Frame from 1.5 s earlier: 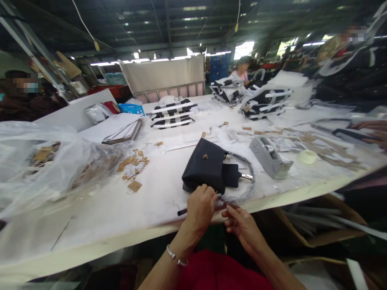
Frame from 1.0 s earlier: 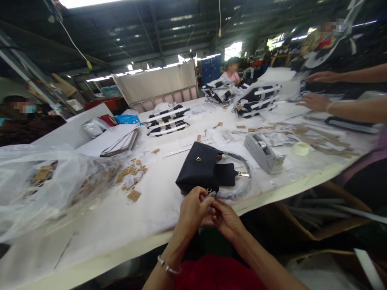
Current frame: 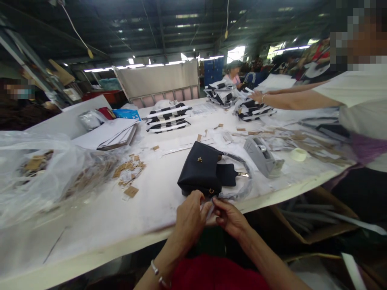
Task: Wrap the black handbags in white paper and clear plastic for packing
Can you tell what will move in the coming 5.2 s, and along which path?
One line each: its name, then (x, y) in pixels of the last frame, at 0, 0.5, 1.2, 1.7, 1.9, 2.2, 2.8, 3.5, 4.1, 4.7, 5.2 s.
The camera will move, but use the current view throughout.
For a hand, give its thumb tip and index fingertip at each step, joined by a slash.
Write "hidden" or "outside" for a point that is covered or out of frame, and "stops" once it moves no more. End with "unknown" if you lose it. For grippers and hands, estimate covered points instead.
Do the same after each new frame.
black handbag with plastic-wrapped handle: (201, 170) (197, 171) (184, 175) (182, 179) (180, 179) (182, 174) (187, 171) (189, 169) (189, 169) (190, 170) (188, 172)
left hand: (208, 204)/(207, 206) (213, 201)/(214, 208) (189, 197)/(196, 201) (189, 199)/(195, 203) (188, 198)/(193, 203) (187, 196)/(193, 201) (191, 193)/(195, 203) (191, 193)/(195, 198) stops
right hand: (212, 200)/(215, 202) (230, 172)/(230, 169) (212, 175)/(215, 168) (189, 168)/(182, 158) (180, 170)/(175, 166) (195, 153)/(194, 153) (187, 189)/(193, 194) (279, 153)/(280, 155) (277, 157)/(279, 160) (283, 162)/(287, 166) (282, 179)/(290, 184)

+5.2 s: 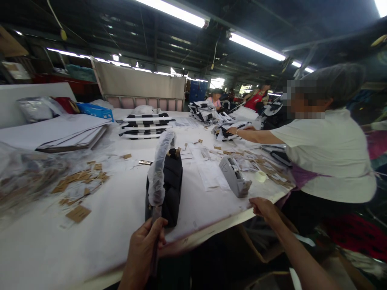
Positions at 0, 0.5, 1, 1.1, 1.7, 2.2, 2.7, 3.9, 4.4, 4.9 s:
black handbag with plastic-wrapped handle: (164, 189) (158, 194) (155, 192) (153, 192) (153, 193) (155, 194) (153, 194) (159, 195) stops
left hand: (164, 217)/(166, 223) (165, 220)/(164, 235) (155, 219)/(165, 231) (153, 219)/(162, 232) (151, 222)/(165, 233) (160, 228)/(166, 230) (156, 228)/(161, 229) (169, 268)/(172, 284) (131, 249)/(135, 251) (145, 189)/(156, 177)
right hand: (250, 199)/(256, 204) (161, 225)/(168, 231) (157, 217)/(169, 222) (158, 220)/(167, 225) (158, 219)/(167, 230) (159, 221)/(164, 222) (156, 220)/(157, 227) (160, 219)/(165, 228) (185, 192)/(186, 196) (168, 234)/(180, 204)

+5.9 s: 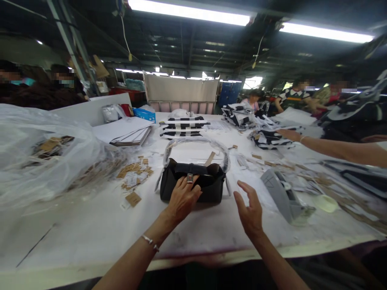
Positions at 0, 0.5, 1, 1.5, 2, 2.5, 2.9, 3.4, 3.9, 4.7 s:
black handbag with plastic-wrapped handle: (192, 184) (192, 182) (191, 203) (195, 200) (188, 199) (190, 199) (188, 202) stops
left hand: (199, 189)/(198, 190) (193, 189)/(193, 182) (192, 186)/(192, 181) (183, 220)/(190, 193) (177, 218)/(192, 204) (191, 225)/(193, 207) (189, 224)/(195, 210) (188, 226)/(198, 212) (186, 224)/(197, 212) (191, 226)/(201, 213)
right hand: (236, 194)/(237, 185) (259, 263)/(254, 248) (280, 283)/(276, 270) (213, 224)/(203, 194) (209, 212)/(193, 205) (198, 222)/(194, 207) (195, 201)/(191, 199) (193, 201)/(193, 205) (195, 200)/(190, 197) (242, 261)/(236, 244)

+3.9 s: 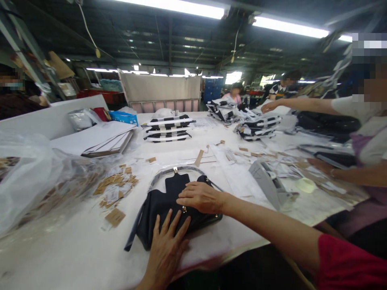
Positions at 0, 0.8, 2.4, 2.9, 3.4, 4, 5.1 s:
white paper sheet: hidden hidden hidden (249, 189) (185, 209) (181, 204) (182, 203)
left hand: (179, 234)/(189, 219) (184, 235)/(194, 219) (180, 233)/(191, 219) (184, 236)/(192, 220) (188, 238)/(189, 222) (192, 243)/(193, 222) (179, 218)/(182, 206)
right hand: (186, 207)/(180, 204) (239, 262)/(233, 245) unknown

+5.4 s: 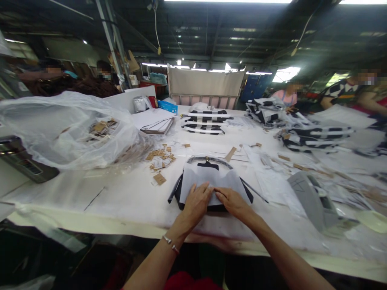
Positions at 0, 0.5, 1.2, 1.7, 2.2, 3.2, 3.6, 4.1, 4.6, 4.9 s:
white paper sheet: (212, 185) (212, 185) (212, 189) (213, 189) (210, 189) (211, 189) (212, 190) (212, 192) stops
left hand: (208, 195)/(213, 188) (211, 194)/(211, 197) (205, 182)/(208, 176) (207, 173)/(206, 174) (207, 174)/(204, 174) (202, 170)/(199, 166) (201, 173)/(198, 161) (197, 176)/(203, 173) (197, 176)/(202, 176) (198, 177)/(203, 177)
right hand: (217, 193)/(210, 189) (217, 196)/(214, 200) (215, 179)/(212, 177) (210, 180)/(208, 176) (207, 183)/(207, 177) (214, 170)/(217, 167) (217, 171)/(222, 161) (220, 179)/(217, 177) (215, 188)/(209, 185) (216, 192)/(210, 190)

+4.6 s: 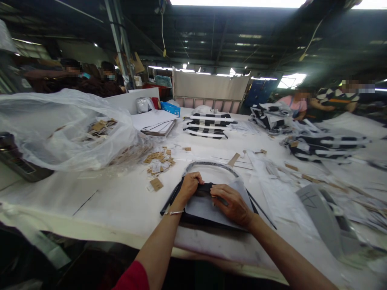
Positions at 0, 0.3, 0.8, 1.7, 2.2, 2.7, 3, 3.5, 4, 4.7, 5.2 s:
white paper sheet: (213, 205) (214, 205) (213, 204) (212, 202) (212, 201) (213, 203) (212, 204) (212, 202) (211, 200) (205, 199) (207, 199)
left hand: (196, 184)/(201, 184) (197, 184)/(202, 185) (197, 185)/(203, 187) (205, 217)/(215, 211) (208, 199)/(213, 197) (211, 197)/(211, 199) (210, 197)/(209, 195) (213, 201)/(212, 201) (214, 199)/(213, 200) stops
right hand: (215, 199)/(209, 195) (216, 204)/(210, 201) (215, 207)/(209, 203) (217, 208)/(213, 201) (216, 208)/(216, 193) (216, 209)/(215, 195) (216, 210)/(216, 193) (223, 197)/(219, 190) (216, 191)/(216, 193) (218, 197)/(217, 198) (218, 196)/(218, 198)

